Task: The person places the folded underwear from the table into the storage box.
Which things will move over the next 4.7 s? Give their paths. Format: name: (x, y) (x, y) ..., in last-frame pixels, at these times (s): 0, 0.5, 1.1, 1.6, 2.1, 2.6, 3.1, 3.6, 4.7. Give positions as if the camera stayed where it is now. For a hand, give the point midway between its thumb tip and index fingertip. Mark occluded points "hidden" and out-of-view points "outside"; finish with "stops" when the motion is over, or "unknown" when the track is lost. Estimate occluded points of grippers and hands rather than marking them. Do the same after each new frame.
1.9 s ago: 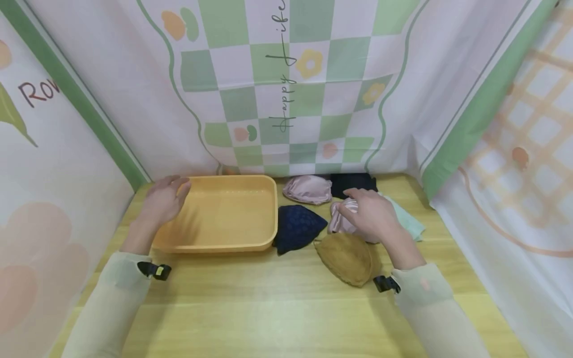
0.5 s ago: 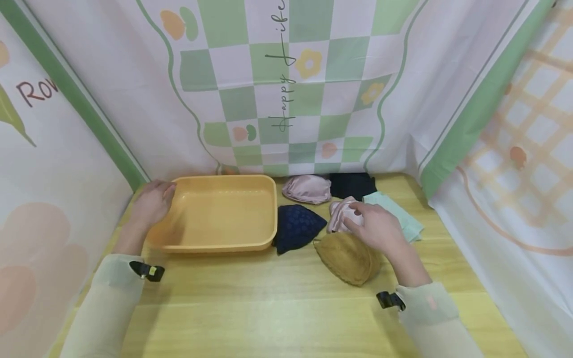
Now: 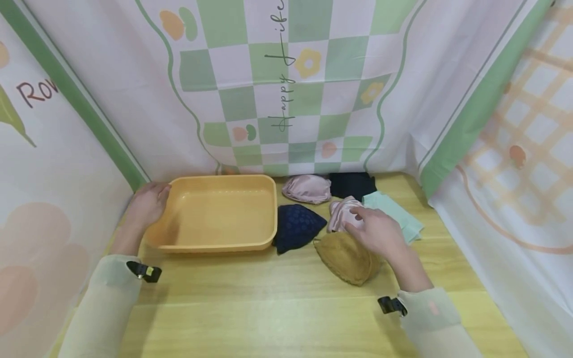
left hand: (181, 185) (176, 187) (172, 189) stops
right hand: (360, 216) (360, 220) (364, 225) (365, 229) (367, 233) (369, 235) (369, 236) (371, 240) (367, 248)

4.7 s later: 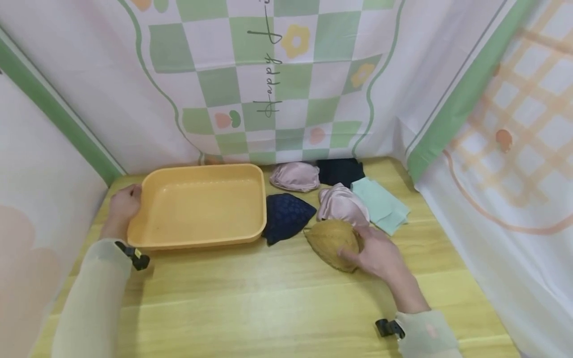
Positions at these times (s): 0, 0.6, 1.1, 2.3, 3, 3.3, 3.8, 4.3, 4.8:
mustard yellow folded bra: (335, 245) (333, 242) (329, 239) (329, 230) (318, 220) (313, 216) (305, 214) (295, 210) (276, 206)
right hand: (358, 237) (355, 243) (352, 242) (352, 240) (341, 231) (334, 227) (326, 223) (316, 220) (298, 215)

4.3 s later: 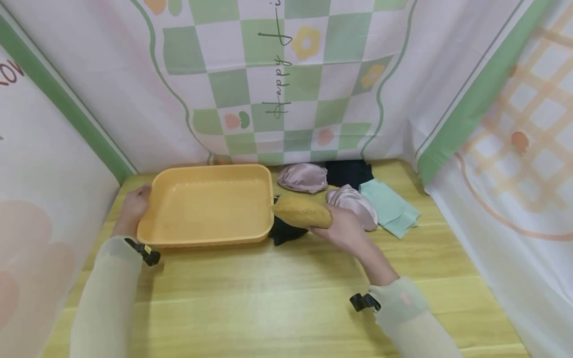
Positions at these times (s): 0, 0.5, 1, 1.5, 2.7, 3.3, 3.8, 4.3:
mustard yellow folded bra: (303, 211) (283, 207) (266, 205) (254, 206) (229, 212) (228, 220) stops
right hand: (324, 222) (306, 216) (291, 214) (281, 216) (257, 219) (252, 222) (253, 219) (259, 216)

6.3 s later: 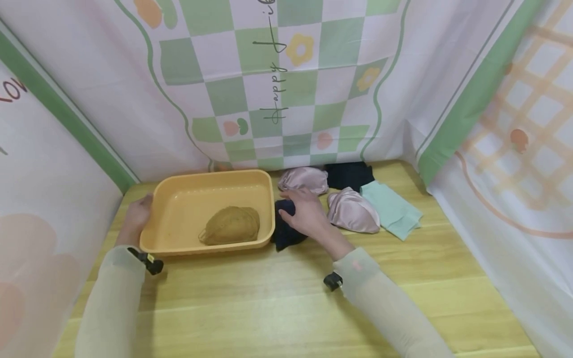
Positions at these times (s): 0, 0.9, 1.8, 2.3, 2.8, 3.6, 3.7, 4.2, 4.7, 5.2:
navy lace folded bra: (291, 224) (291, 224) (292, 220) (289, 218) (287, 216) (293, 207) (295, 205) (298, 198) (295, 193) (286, 188)
right hand: (292, 202) (301, 203) (310, 216) (307, 220) (305, 221) (311, 211) (311, 209) (314, 204) (310, 198) (300, 194)

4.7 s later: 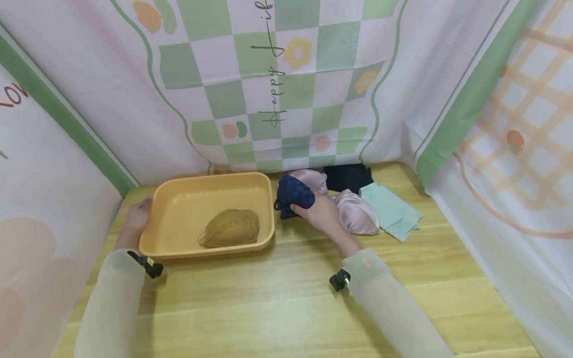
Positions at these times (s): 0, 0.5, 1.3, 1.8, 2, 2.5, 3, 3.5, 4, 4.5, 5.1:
navy lace folded bra: (294, 195) (285, 190) (266, 186) (258, 185) (255, 185) (246, 185) (238, 187) (238, 195) (240, 197) stops
right hand: (309, 199) (299, 196) (284, 192) (276, 190) (274, 190) (265, 187) (258, 190) (257, 192) (263, 193) (273, 192) (288, 190)

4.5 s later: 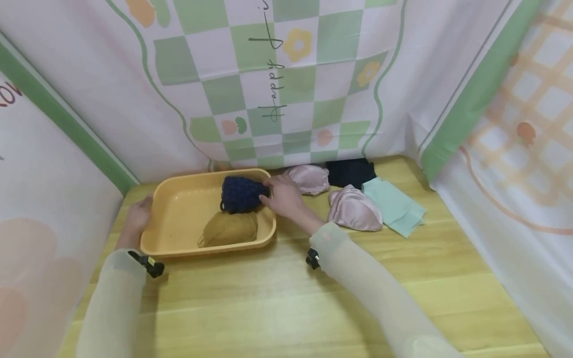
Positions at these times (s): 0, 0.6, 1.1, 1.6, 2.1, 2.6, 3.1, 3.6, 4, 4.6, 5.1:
right hand: (274, 189) (289, 187) (292, 188) (299, 190) (312, 190) (321, 190) (333, 192) (347, 192) (359, 194) (374, 197) (375, 203)

